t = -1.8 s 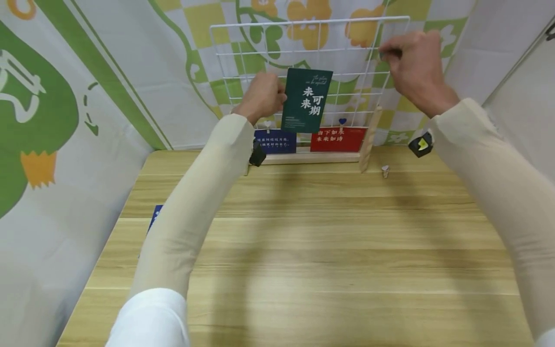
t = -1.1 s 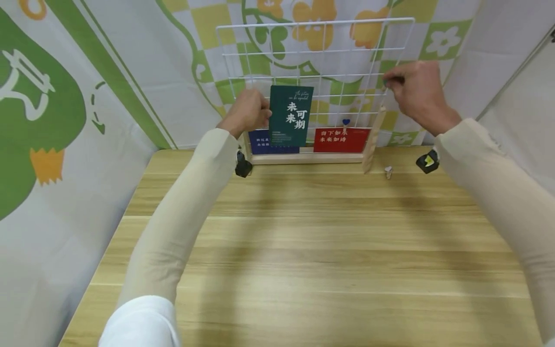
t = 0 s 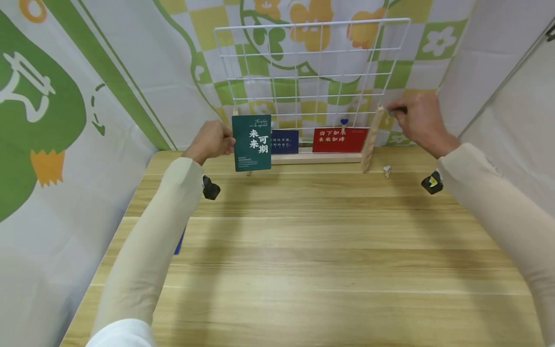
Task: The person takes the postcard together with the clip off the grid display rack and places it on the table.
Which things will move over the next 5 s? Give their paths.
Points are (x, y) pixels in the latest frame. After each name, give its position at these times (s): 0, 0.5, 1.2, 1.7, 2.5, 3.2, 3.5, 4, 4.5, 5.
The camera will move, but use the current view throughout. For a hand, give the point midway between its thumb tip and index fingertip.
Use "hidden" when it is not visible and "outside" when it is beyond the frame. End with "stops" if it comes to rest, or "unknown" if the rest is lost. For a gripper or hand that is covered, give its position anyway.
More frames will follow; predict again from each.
dark green postcard: (252, 143) (244, 152) (231, 170) (228, 183) (224, 199) (218, 210) (216, 214) (215, 218) (215, 221) (212, 224)
teal heart clip: (389, 114) (391, 124) (393, 138) (400, 150) (403, 162) (400, 169) (399, 172) stops
left hand: (227, 145) (220, 155) (208, 172) (205, 184) (202, 198) (195, 209) (193, 213) (194, 217) (194, 218) (189, 220)
right hand: (380, 111) (383, 119) (387, 132) (391, 144) (395, 156) (392, 162) (389, 165) stops

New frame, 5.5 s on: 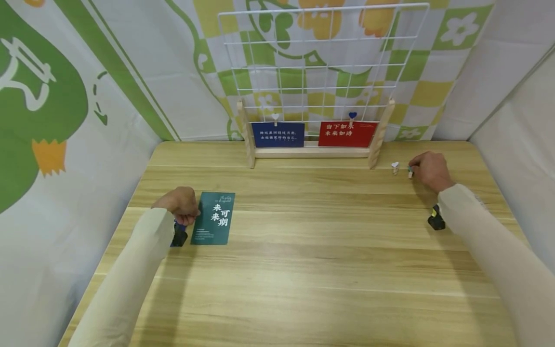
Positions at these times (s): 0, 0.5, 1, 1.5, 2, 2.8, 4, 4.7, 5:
left hand: (191, 215) (190, 215) (190, 215) (190, 215) (194, 210) (217, 194) (242, 176) (247, 166) (246, 160)
right hand: (401, 166) (401, 166) (404, 165) (402, 162) (396, 157) (361, 149) (332, 144) (316, 138) (310, 135)

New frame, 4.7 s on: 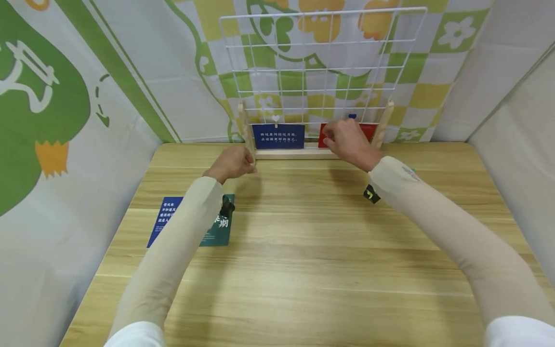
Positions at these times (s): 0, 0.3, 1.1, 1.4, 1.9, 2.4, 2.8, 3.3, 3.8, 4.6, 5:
left hand: (248, 167) (247, 161) (250, 148) (249, 144) (248, 140) (250, 134) (251, 131) (251, 127) stops
right hand: (317, 139) (310, 136) (286, 137) (283, 135) (273, 126) (266, 128) (265, 129) (265, 127) (263, 127) (262, 121) (262, 120)

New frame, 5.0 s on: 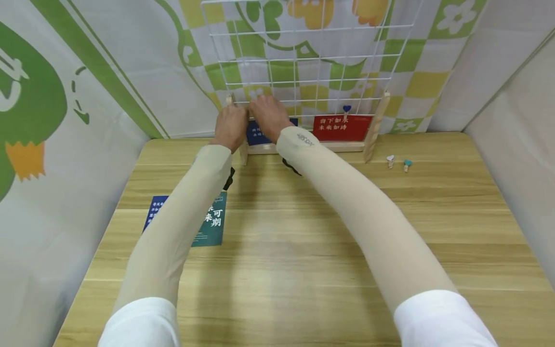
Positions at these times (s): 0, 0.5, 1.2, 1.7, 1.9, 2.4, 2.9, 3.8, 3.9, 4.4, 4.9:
blue landscape postcard: (259, 133) (260, 135) (262, 137) (267, 139) (268, 139) (270, 147) (271, 157) (270, 177) (270, 178) (266, 186) (263, 189)
white heart clip: hidden hidden hidden (259, 93) (267, 98) (292, 110) (322, 116) (362, 124) (365, 125) (386, 134) (407, 143)
left hand: (237, 120) (240, 123) (239, 127) (240, 127) (239, 130) (239, 136) (240, 144) (238, 162) (238, 163) (235, 170) (234, 173)
right hand: (252, 114) (255, 113) (254, 113) (262, 108) (266, 107) (286, 107) (312, 110) (355, 118) (358, 120) (378, 128) (397, 138)

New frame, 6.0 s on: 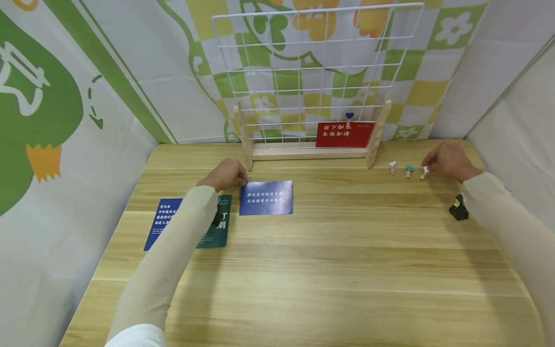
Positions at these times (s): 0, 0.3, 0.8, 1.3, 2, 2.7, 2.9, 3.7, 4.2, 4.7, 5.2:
left hand: (239, 183) (240, 184) (239, 185) (239, 186) (238, 186) (238, 186) (238, 186) (243, 177) (256, 162) (269, 152) (280, 149)
right hand: (415, 166) (414, 167) (412, 170) (411, 171) (411, 170) (412, 170) (412, 170) (413, 163) (406, 151) (389, 143) (370, 136)

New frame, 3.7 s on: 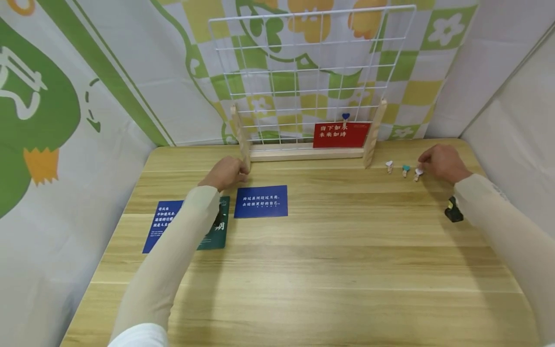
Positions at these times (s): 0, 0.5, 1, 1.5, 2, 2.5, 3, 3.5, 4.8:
left hand: (241, 179) (254, 163) (266, 154) (277, 150) (289, 148) (300, 145) (304, 141) stops
right hand: (409, 163) (402, 150) (385, 143) (366, 136) (355, 131) (343, 123) (337, 122) stops

